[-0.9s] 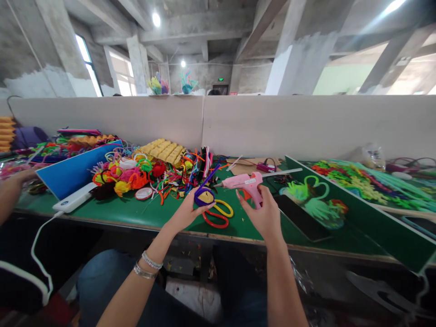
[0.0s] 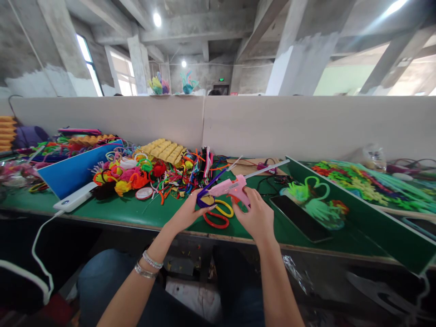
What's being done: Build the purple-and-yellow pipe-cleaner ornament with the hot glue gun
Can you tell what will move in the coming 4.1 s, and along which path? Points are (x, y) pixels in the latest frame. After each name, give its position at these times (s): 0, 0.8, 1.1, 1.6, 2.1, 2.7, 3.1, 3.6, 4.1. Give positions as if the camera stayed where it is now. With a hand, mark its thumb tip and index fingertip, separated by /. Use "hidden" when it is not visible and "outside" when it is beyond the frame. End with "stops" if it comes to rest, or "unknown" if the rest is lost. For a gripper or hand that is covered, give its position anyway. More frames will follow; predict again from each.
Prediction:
pink hot glue gun: (232, 188) (234, 187) (237, 187) (238, 187) (235, 187) (240, 186) stops
right hand: (235, 200)/(240, 191) (239, 199)/(244, 190) (241, 198)/(246, 189) (242, 198)/(246, 189) (240, 199)/(243, 189) (244, 198)/(249, 189) stops

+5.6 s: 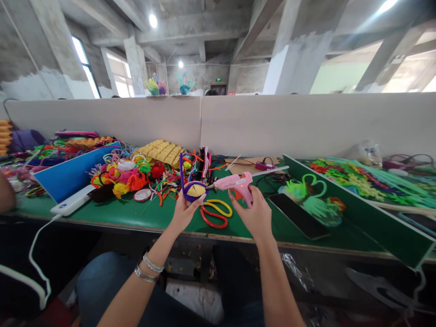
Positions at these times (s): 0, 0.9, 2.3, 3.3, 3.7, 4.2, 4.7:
pink hot glue gun: (236, 183) (238, 183) (243, 198) (248, 199) stops
purple-and-yellow pipe-cleaner ornament: (195, 191) (195, 191) (205, 199) (207, 204) (206, 205) stops
left hand: (202, 197)/(193, 181) (202, 197)/(194, 182) (211, 208)/(206, 191) (212, 214)/(212, 196) (211, 215)/(212, 197) (212, 219)/(213, 197) (211, 223)/(214, 199)
right hand: (231, 195)/(243, 187) (238, 194)/(247, 185) (235, 197)/(239, 183) (217, 205)/(217, 207) (217, 206)/(217, 208) (221, 206)/(221, 208) (221, 209)/(220, 212)

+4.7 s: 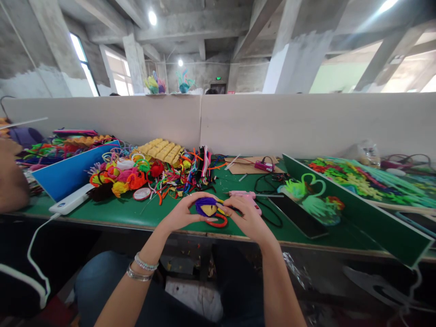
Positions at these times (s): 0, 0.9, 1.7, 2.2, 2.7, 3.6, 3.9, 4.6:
purple-and-yellow pipe-cleaner ornament: (207, 207) (206, 205) (199, 197) (198, 196) (198, 197) (198, 198) (200, 199) (202, 195)
left hand: (211, 221)/(214, 198) (209, 220)/(208, 195) (204, 208)/(199, 188) (202, 205)/(199, 187) (203, 207)/(199, 188) (203, 210)/(199, 190) (205, 213)/(202, 192) (207, 208)/(200, 181)
right hand: (221, 208)/(219, 211) (221, 202)/(222, 211) (213, 200)/(215, 210) stops

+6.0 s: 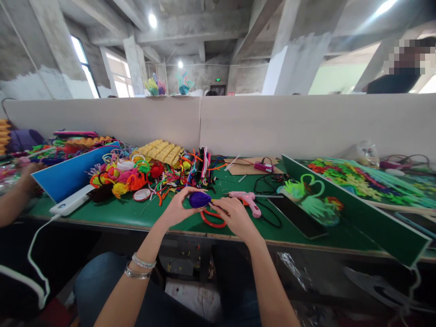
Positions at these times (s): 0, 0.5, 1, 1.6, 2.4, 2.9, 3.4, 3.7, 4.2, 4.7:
purple-and-yellow pipe-cleaner ornament: (200, 200) (199, 200) (200, 201) (201, 202) (205, 202) (202, 197) (189, 191) (188, 191) (189, 191) (197, 199)
left hand: (204, 210)/(201, 192) (203, 207)/(204, 191) (204, 207)/(205, 192) (204, 210)/(204, 193) (209, 211)/(203, 187) (201, 200)/(202, 187) (183, 185)/(198, 185) (182, 185)/(198, 186) (184, 184)/(200, 184) (194, 189)/(206, 195)
right hand: (213, 207)/(210, 206) (210, 208)/(210, 207) (210, 208)/(210, 207) (211, 208)/(211, 208) (213, 204)/(216, 202) (223, 198)/(224, 201) (221, 202)/(221, 203) (220, 204)/(219, 204) (219, 202)/(218, 201) (207, 207)/(209, 207)

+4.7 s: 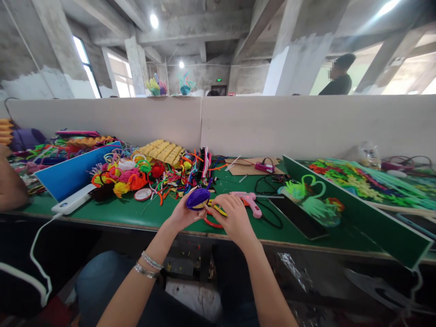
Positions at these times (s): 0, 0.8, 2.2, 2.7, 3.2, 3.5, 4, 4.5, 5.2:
left hand: (195, 189)/(207, 195) (195, 192)/(207, 204) (198, 193)/(204, 206) (197, 195)/(205, 205) (195, 193)/(204, 208) (195, 197)/(204, 203) (197, 196)/(207, 202) (198, 196)/(205, 210) (199, 197)/(208, 203)

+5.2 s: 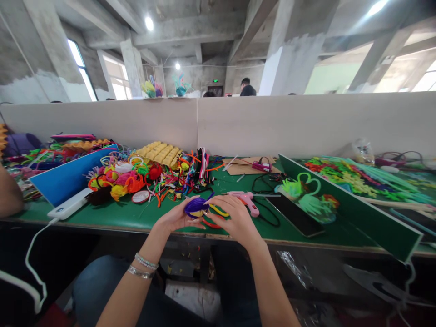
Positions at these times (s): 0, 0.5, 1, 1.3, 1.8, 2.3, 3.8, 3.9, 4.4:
purple-and-yellow pipe-cleaner ornament: (196, 208) (197, 209) (195, 205) (203, 203) (198, 193) (194, 189) (185, 193) (184, 193) (181, 192)
scissors with red and yellow handles: (212, 213) (212, 213) (212, 213) (212, 213) (212, 210) (207, 210) (201, 204) (199, 203) (195, 199)
left hand: (196, 198)/(205, 203) (197, 199)/(204, 206) (195, 195)/(203, 200) (204, 202)/(205, 195) (202, 200)/(199, 185) (194, 190)/(192, 184) (193, 197)/(188, 189) (191, 196)/(186, 189) (187, 194)/(182, 189)
right hand: (208, 214)/(206, 204) (207, 213)/(207, 205) (223, 205)/(224, 197) (228, 195)/(228, 189) (216, 213)/(216, 202) (213, 217)/(213, 210) (199, 207)/(206, 199) (197, 206)/(204, 199) (192, 202)/(200, 198)

